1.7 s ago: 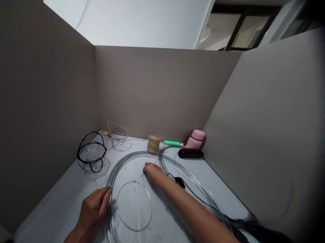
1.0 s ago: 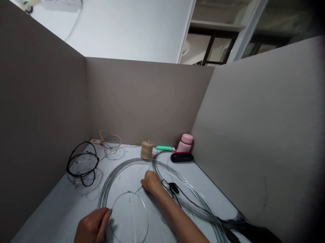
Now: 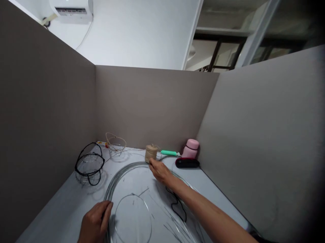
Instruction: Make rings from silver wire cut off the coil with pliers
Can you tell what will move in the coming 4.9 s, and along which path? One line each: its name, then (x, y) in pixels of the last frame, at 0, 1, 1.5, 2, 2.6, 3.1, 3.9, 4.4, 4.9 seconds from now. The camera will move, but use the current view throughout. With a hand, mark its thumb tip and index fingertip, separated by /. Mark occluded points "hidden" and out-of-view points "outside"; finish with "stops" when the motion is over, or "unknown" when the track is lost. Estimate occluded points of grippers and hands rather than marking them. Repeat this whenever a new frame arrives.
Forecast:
long thin silver wire piece: (158, 192) (159, 193) (155, 207) (153, 212) (164, 222) (154, 222) (151, 221) (145, 207) (144, 214)
left hand: (112, 208)/(114, 204) (128, 190)/(130, 186) (128, 196)/(128, 192) (117, 210)/(122, 214) outside outside outside (134, 209)/(130, 215) (139, 221)/(135, 221)
right hand: (148, 163)/(149, 164) (195, 216)/(191, 221) outside/(187, 234) (188, 227)/(176, 225) (196, 233)/(183, 221) unknown

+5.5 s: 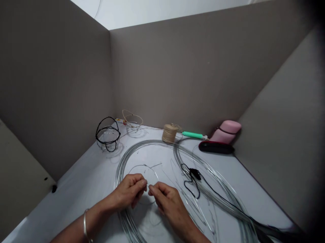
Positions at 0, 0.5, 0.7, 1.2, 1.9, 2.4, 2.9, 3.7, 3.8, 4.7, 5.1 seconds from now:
long thin silver wire piece: (149, 192) (146, 181) (146, 183) (147, 185) (145, 183) (146, 183) (147, 184) (146, 182) (146, 184) (143, 184) (142, 186)
left hand: (148, 179)/(145, 190) (139, 165)/(139, 172) (138, 167)/(139, 175) (141, 167)/(142, 170) (139, 198)/(144, 168) (146, 199)/(150, 170) (148, 199)/(148, 171) (138, 181)/(143, 165) (138, 191)/(142, 173) (141, 193)/(145, 168) (141, 194)/(145, 167)
right hand: (150, 185)/(151, 195) (163, 180)/(161, 180) (161, 183)/(158, 182) (151, 199)/(150, 189) (150, 198)/(153, 179) (152, 199)/(154, 176) (154, 202)/(154, 185) (152, 197)/(151, 177) (152, 196)/(151, 181) (150, 195)/(147, 172) (150, 195)/(147, 172)

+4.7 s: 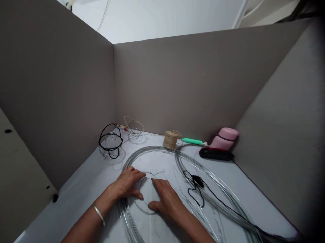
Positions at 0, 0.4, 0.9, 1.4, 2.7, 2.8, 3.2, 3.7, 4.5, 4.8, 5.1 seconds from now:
long thin silver wire piece: (147, 192) (146, 194) (152, 195) (154, 197) (155, 192) (155, 192) (153, 191) (151, 191) (150, 190) (151, 191) (152, 177)
left hand: (145, 202)/(148, 175) (145, 203)/(148, 174) (146, 202)/(149, 185) (142, 201)/(147, 187) (145, 199)/(145, 179) (144, 194)/(145, 180) (135, 179)/(134, 183) (132, 179)/(132, 181) (134, 178)/(133, 179) (133, 179)/(134, 180) (139, 169)/(144, 170)
right hand: (154, 204)/(150, 180) (154, 204)/(150, 180) (168, 200)/(166, 186) (162, 211)/(161, 194) (167, 188)/(164, 186) (169, 186)/(166, 187) (170, 189)/(168, 192) (170, 189)/(169, 192) (149, 182)/(144, 185) (153, 178)/(149, 182) (163, 171)/(160, 172)

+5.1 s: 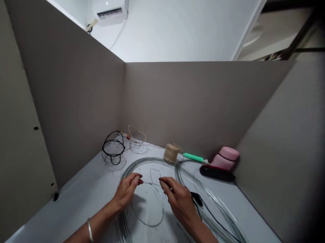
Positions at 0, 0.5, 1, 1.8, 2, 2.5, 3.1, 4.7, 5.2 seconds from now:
small silver wire ring: (147, 205) (147, 205) (147, 205) (147, 205) (147, 205) (147, 205) (147, 205) (156, 216) (146, 201)
long thin silver wire piece: (151, 186) (152, 195) (149, 191) (151, 189) (147, 185) (154, 188) (155, 201) (160, 204) (149, 201)
left hand: (139, 176)/(143, 178) (147, 183)/(145, 190) (143, 183)/(135, 189) (129, 168)/(125, 178) (123, 163)/(122, 173) (124, 164)/(123, 171) (131, 170)/(130, 176) (146, 182)/(146, 190) (141, 178)/(140, 184)
right hand: (161, 181)/(158, 182) (159, 195)/(157, 197) (159, 192)/(156, 199) (175, 189)/(170, 203) (173, 192)/(170, 200) (192, 201)/(194, 206) (184, 212)/(185, 212) (179, 211)/(179, 209) unknown

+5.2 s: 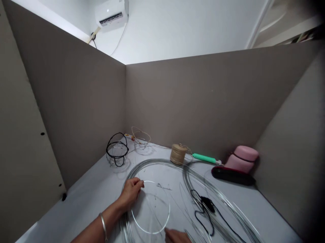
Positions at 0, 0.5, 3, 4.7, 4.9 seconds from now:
small silver wire ring: (151, 207) (149, 222) (150, 218) (150, 208) (152, 207)
long thin silver wire piece: (153, 206) (148, 217) (149, 212) (155, 208) (157, 206)
left hand: (144, 182)/(144, 187) (148, 189)/(144, 192) (149, 188)/(144, 189) (145, 180)/(141, 188) (145, 180)/(142, 183)

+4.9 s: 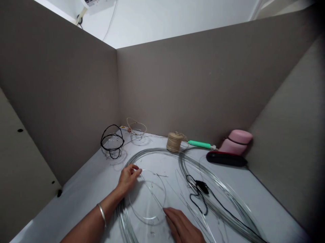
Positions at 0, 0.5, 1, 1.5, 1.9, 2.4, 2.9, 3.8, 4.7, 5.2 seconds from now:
small silver wire ring: (147, 194) (140, 196) (145, 209) (147, 211) stops
long thin silver wire piece: (152, 193) (173, 186) (186, 196) (170, 211) stops
left hand: (140, 170)/(138, 172) (136, 170)/(135, 176) (142, 181)/(143, 185) (147, 188)/(148, 188) (147, 192)/(148, 193) (132, 184)/(131, 186) (137, 181)/(139, 184) (138, 185)/(137, 188) (142, 188)/(141, 188) (145, 180)/(143, 185)
right hand: (170, 222)/(163, 212) (210, 199)/(203, 200) (219, 198)/(210, 198) (218, 221)/(209, 217) outside (214, 240)/(207, 239) (209, 232)/(204, 234) outside/(206, 242) outside (231, 234)/(223, 234)

